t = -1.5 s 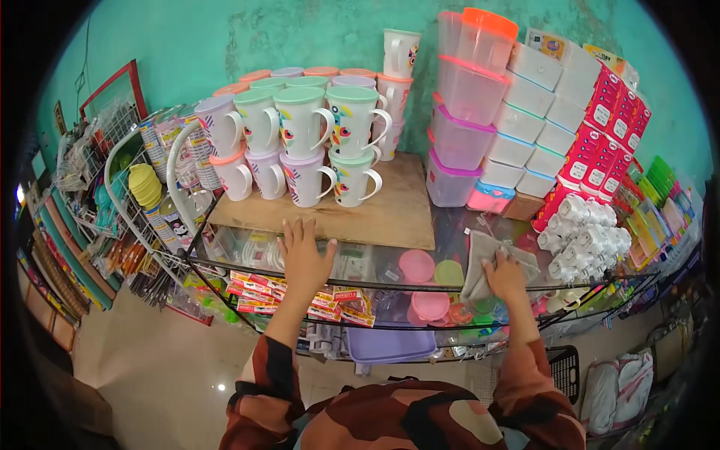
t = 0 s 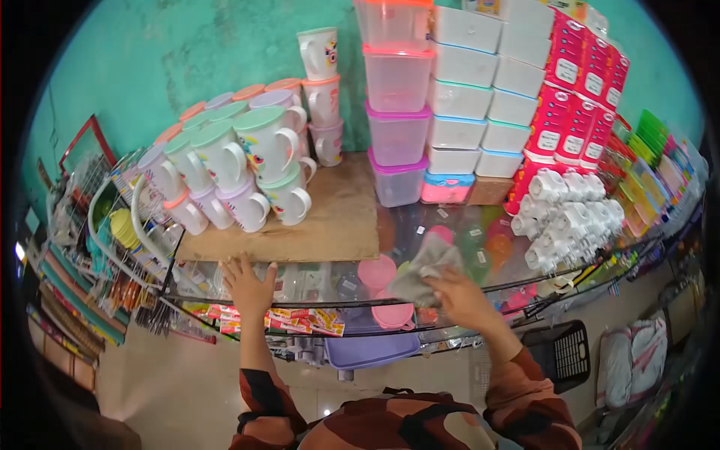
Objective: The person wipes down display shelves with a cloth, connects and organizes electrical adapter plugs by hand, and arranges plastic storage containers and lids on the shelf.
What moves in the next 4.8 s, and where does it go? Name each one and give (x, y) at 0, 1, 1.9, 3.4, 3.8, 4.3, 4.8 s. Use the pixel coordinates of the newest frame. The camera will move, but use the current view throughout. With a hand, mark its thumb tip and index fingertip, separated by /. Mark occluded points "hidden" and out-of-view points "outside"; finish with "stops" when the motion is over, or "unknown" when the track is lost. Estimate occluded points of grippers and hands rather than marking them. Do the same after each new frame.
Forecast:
grey cleaning cloth: (428, 271) (290, 257) (235, 271) (473, 240) (471, 258) (395, 243) (395, 241)
left hand: (273, 268)/(241, 254) (255, 271)/(225, 251) (159, 312)/(137, 302) (332, 271)/(313, 248) (335, 274)/(319, 250) (337, 279)/(322, 255) (341, 282)/(326, 253)
right hand: (443, 292)/(430, 278) (285, 287)/(274, 270) (238, 300)/(226, 288) (464, 260)/(463, 248) (466, 264)/(469, 253) (365, 268)/(371, 237) (367, 261)/(372, 234)

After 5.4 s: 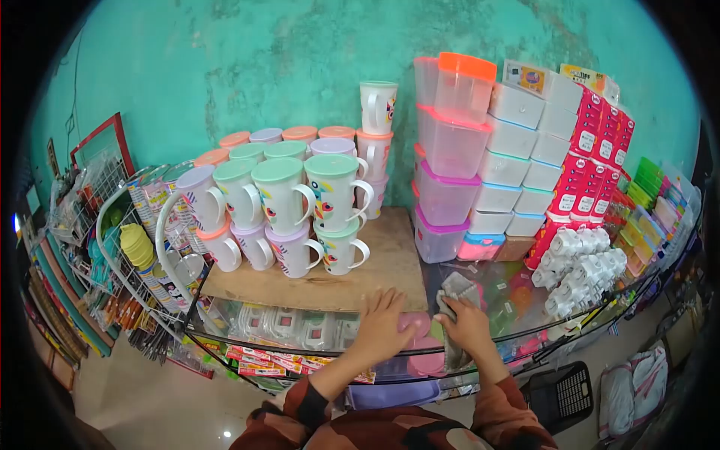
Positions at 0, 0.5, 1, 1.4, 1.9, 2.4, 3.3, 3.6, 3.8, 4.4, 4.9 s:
grey cleaning cloth: (458, 306) (460, 310) (462, 321) stops
round container with orange lid: (464, 85) (464, 85) (464, 85) (459, 85) (461, 88) (468, 69) (416, 257) (411, 255) (409, 255) stops
square container with pink lid: (456, 144) (456, 144) (456, 144) (456, 144) (456, 144) (456, 144) (446, 142) (447, 142) (488, 178) (526, 266) (554, 267)
left hand: (414, 321)/(399, 291) (424, 224)/(421, 228) (439, 252)/(424, 236) (427, 263)/(422, 238) (434, 267)/(432, 242) (430, 262)/(423, 234) (432, 278)/(383, 236) (430, 275)/(379, 235) stops
right hand: (437, 318)/(445, 297) (449, 321)/(457, 301) (496, 217)/(510, 191) (438, 61)/(483, 50) (452, 64)/(486, 57) (463, 57)/(498, 50) (464, 136)/(465, 117) (477, 131)/(474, 120) (530, 171)/(529, 159) (542, 274)/(542, 265) (470, 209)/(470, 191)

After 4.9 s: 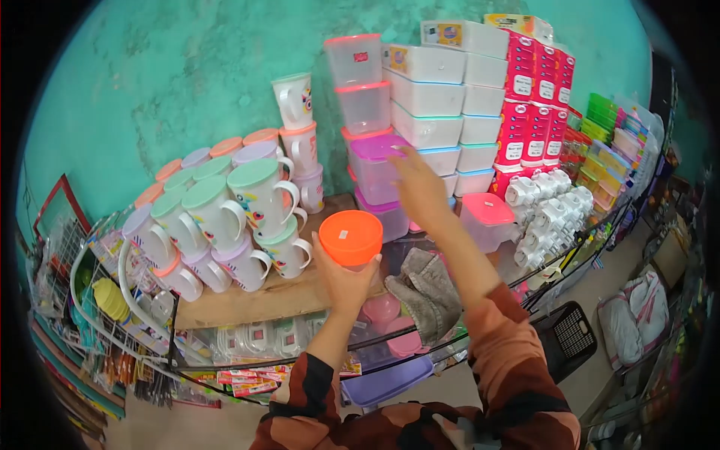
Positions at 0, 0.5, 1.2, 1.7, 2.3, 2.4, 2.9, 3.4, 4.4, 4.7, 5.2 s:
round container with orange lid: (350, 241) (348, 240) (348, 242) (361, 252) stops
square container with purple lid: (378, 168) (395, 176) (451, 241) (451, 241) (451, 241) (451, 241) (456, 236) (451, 238) (448, 232) stops
square container with pink lid: (354, 60) (354, 60) (404, 151) (402, 140) (495, 187) stops
square container with pink lid: (364, 107) (364, 107) (373, 153) (380, 187) (382, 166) (382, 166) (376, 163) stops
left hand: (378, 256)/(314, 232) (375, 253)/(310, 232) (383, 255)/(315, 234) (380, 205)/(353, 173) (382, 192)/(364, 171) (381, 191)/(364, 173) (377, 189)/(359, 176) stops
right hand: (403, 181)/(399, 163) (428, 176)/(425, 163) (398, 204)/(457, 142) (432, 168)/(439, 154) (499, 175)/(513, 174) (493, 176)/(507, 172) (471, 233)/(478, 217) (468, 243)/(472, 235) (454, 260)/(461, 250) (495, 228)/(511, 217) (493, 228)/(509, 217)

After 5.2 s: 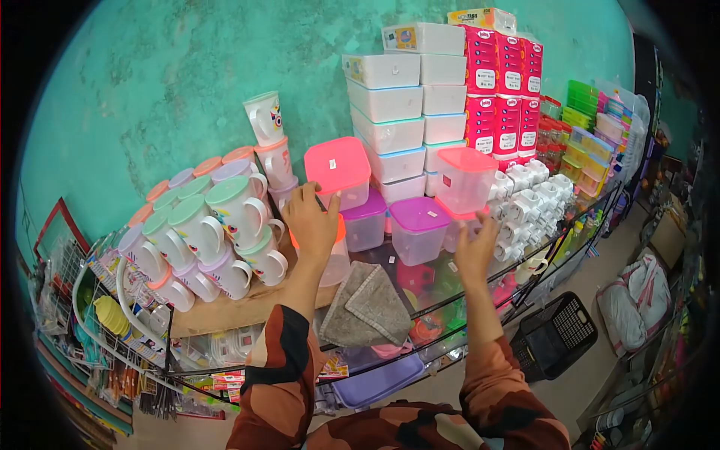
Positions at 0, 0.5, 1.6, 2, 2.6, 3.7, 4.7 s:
round container with orange lid: (333, 255) (333, 255) (316, 249) stops
square container with pink lid: (339, 172) (339, 173) (466, 132) stops
square container with pink lid: hidden hidden (333, 170) (327, 172) (400, 151) (476, 246) (475, 243)
left hand: (337, 197)/(318, 187) (337, 207)/(317, 193) (333, 255)/(306, 231) (332, 256)/(304, 232) (333, 256)/(306, 233) stops
right hand: (459, 224)/(476, 212) (361, 189)/(355, 177) (470, 113)/(466, 95) (337, 158)/(334, 150) (428, 122)/(433, 119) (479, 257)/(494, 243) (482, 255)/(495, 248)

